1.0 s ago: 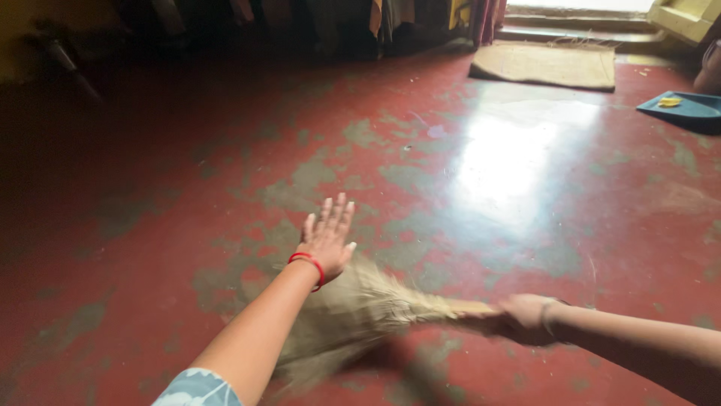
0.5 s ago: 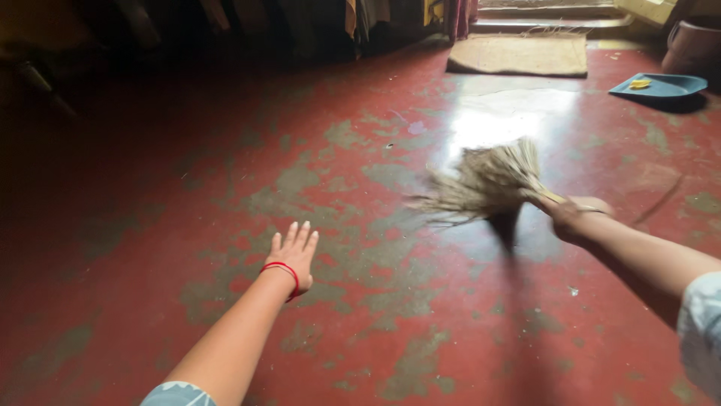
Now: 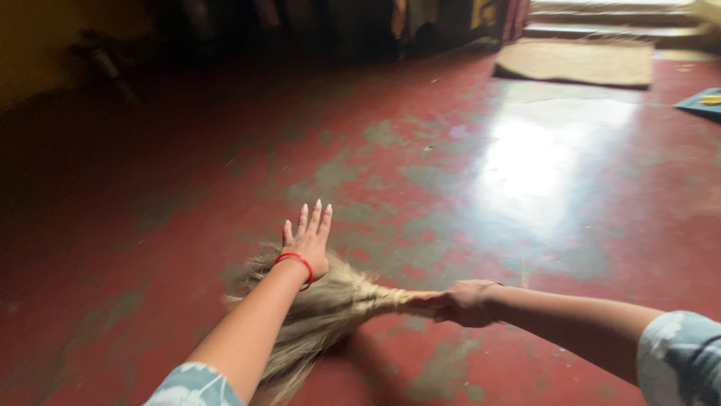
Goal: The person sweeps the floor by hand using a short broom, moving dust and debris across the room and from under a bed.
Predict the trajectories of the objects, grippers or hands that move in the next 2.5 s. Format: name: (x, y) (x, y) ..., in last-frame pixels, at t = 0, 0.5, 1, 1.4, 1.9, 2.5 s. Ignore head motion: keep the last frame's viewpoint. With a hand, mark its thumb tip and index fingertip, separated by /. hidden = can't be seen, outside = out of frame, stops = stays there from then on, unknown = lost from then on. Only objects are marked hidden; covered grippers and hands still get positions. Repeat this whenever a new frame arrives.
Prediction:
short straw hand broom: (344, 300) (448, 174) (244, 312) (374, 191) (132, 303) (354, 164)
left hand: (315, 254)/(327, 202) (249, 275)/(246, 233) (268, 231)/(240, 205) (244, 265)/(221, 232) (215, 235)/(179, 208) (231, 270)/(215, 232)
right hand: (441, 319)/(420, 303) (476, 206)/(464, 192) (325, 302)/(314, 293) (398, 211)/(404, 218) (244, 321)/(255, 327) (389, 200)/(398, 206)

